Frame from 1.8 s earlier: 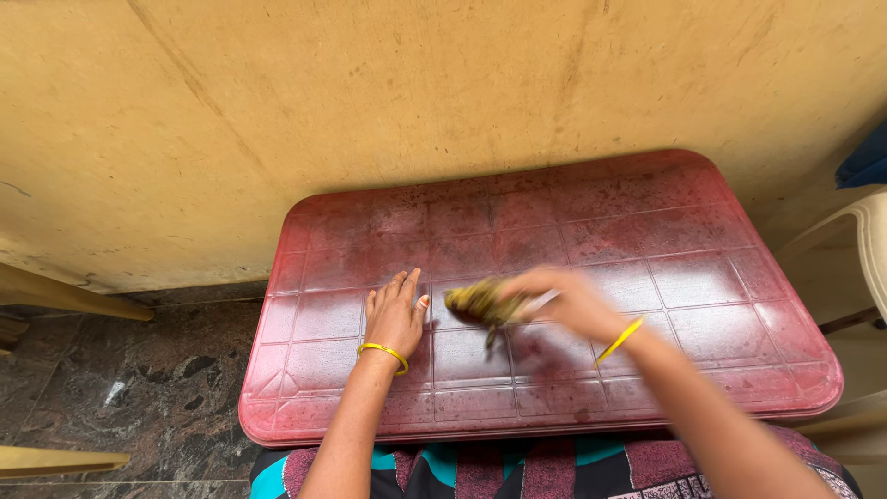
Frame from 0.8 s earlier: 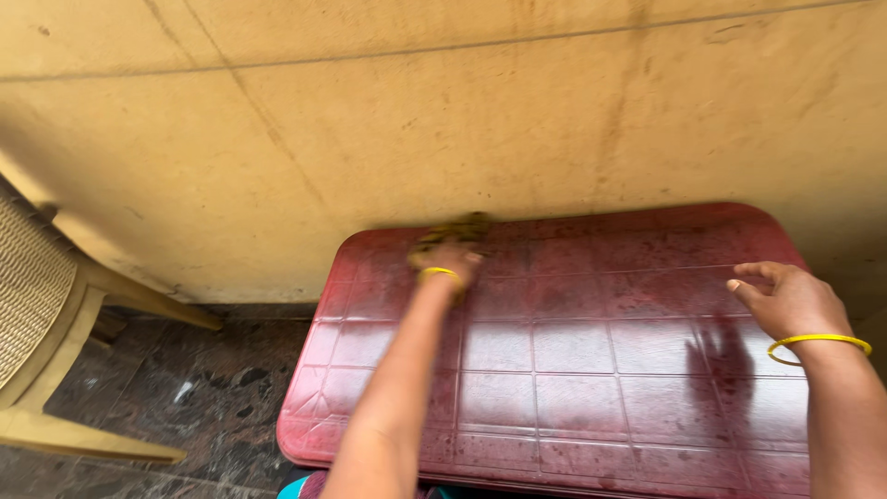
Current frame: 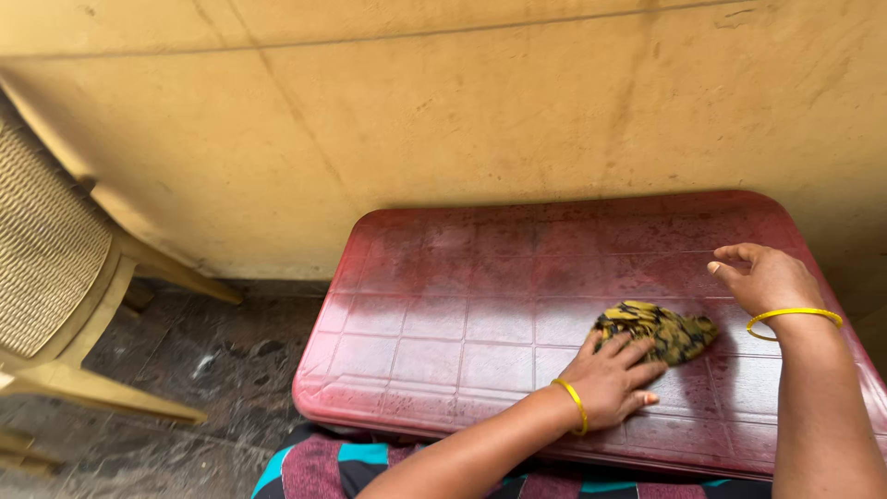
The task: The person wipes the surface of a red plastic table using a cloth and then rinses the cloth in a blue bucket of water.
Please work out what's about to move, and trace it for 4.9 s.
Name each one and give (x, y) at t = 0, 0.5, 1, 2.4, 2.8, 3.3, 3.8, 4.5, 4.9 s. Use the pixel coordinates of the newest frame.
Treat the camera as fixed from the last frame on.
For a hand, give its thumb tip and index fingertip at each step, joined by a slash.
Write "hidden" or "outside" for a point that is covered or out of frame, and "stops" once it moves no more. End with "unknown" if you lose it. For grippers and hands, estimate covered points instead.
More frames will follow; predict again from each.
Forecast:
yellow and black patterned cloth: (657, 333) (327, 302) (595, 353) (840, 318) (554, 314) (615, 311) (509, 288) (774, 202) (804, 366)
left hand: (646, 395)/(655, 358) (361, 324)/(346, 306) (612, 407)/(618, 395) (472, 332)/(465, 293) (473, 333)/(466, 295) (474, 330)/(467, 291) (483, 332)/(468, 291) (480, 327)/(465, 284) (473, 325)/(459, 284)
right hand: (713, 267)/(724, 254) (705, 271)/(717, 257) (707, 275)/(718, 263) (771, 330)/(795, 306) (538, 365)/(522, 346) (696, 283)/(704, 275) (491, 326)/(479, 307) (759, 218)/(771, 195) (810, 400)/(812, 371)

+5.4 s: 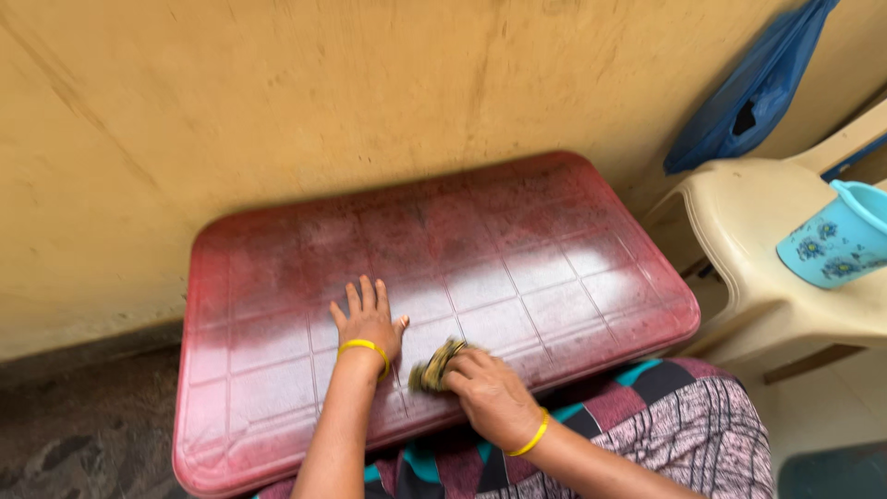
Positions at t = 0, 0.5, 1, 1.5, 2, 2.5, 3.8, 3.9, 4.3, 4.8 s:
yellow and black patterned cloth: (439, 366) (637, 251) (488, 209) (460, 280) (598, 234) (386, 372) (296, 266) (292, 307) (344, 269) (570, 207)
left hand: (406, 319)/(378, 281) (413, 322)/(382, 283) (410, 312)/(385, 282) (399, 294)/(378, 263) (400, 316)/(385, 293) (359, 298)/(340, 282) (279, 301)/(246, 265) (277, 303)/(244, 268) (305, 313)/(293, 305) (313, 318)/(303, 317)
right hand: (469, 384)/(456, 372) (639, 252)/(649, 235) (481, 237)/(478, 227) (512, 273)/(499, 267) (605, 281)/(595, 266) (408, 401)/(387, 388) (268, 326)/(247, 312) (290, 380)/(260, 369) (381, 274)/(368, 277) (577, 229)/(570, 216)

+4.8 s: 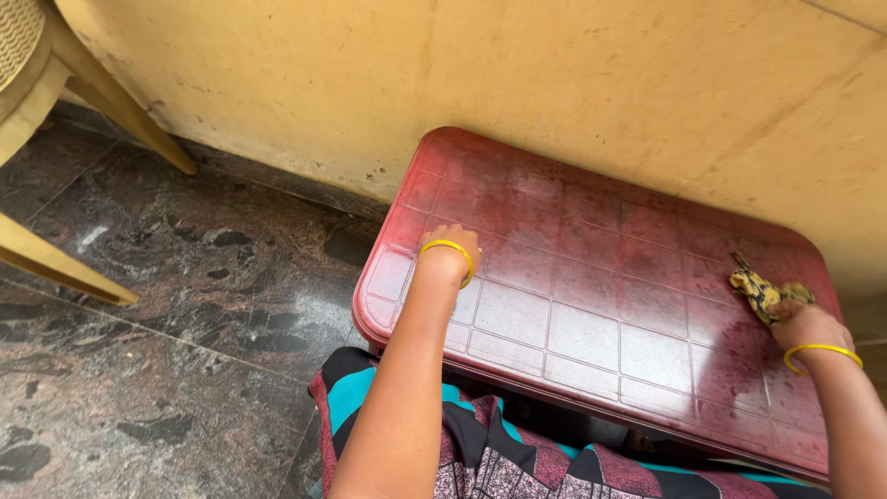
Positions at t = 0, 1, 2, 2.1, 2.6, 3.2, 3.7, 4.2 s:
yellow and black patterned cloth: (769, 297) (478, 351) (588, 313) (588, 313) (576, 312) (807, 418) (553, 277) (479, 226)
left hand: (479, 250)/(467, 245) (470, 227)/(461, 193) (538, 275)/(548, 243) (554, 290)/(566, 262) (570, 290)/(562, 279) outside (548, 316)/(547, 289) (512, 242)/(482, 228)
right hand: (768, 322)/(764, 305) (511, 390)/(502, 386) (735, 340)/(718, 314) (745, 348)/(736, 322) (873, 364)/(875, 350) outside/(885, 363) (855, 364)/(854, 356) (866, 364)/(866, 358)

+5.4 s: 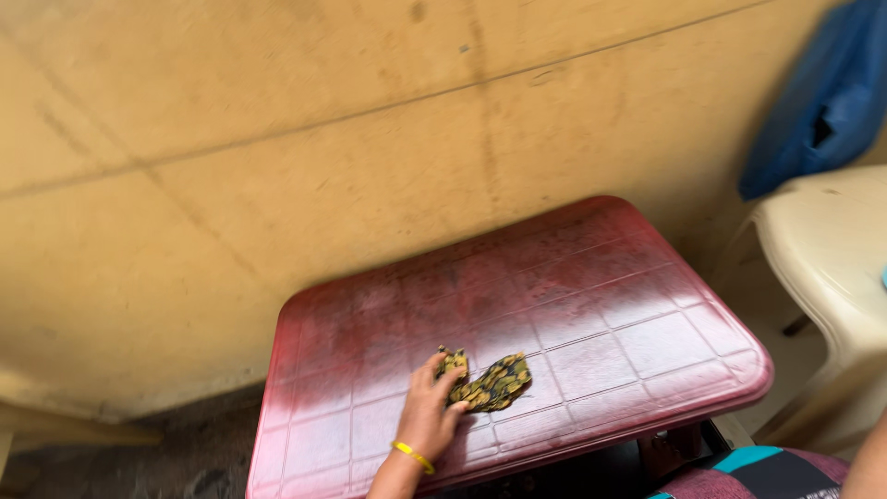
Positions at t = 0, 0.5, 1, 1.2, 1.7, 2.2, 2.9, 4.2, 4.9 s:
yellow and black patterned cloth: (485, 384) (475, 377) (462, 378) (462, 378) (438, 371) (456, 233) hidden (404, 301) (428, 290)
small blue floral bucket: (883, 279) (623, 283) (496, 286) (448, 348) stops
left hand: (462, 407)/(460, 369) (458, 408)/(452, 371) (415, 363)/(405, 340) (408, 355)/(399, 335) (396, 347)/(389, 331) (392, 344)/(385, 328) (388, 336)/(378, 320) (437, 332)/(393, 262) (427, 309)/(406, 269)

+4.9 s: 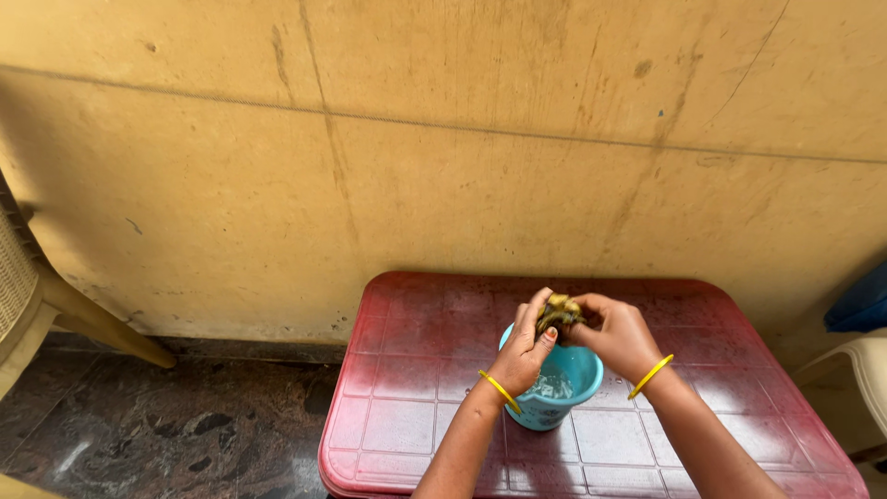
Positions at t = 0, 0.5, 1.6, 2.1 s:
left hand: (557, 332)/(545, 288) (563, 342)/(556, 304) (565, 340)/(566, 338) (563, 345)/(547, 329)
right hand: (568, 329)/(567, 305) (580, 346)/(559, 299) (556, 322)/(559, 313) (558, 304)/(570, 337)

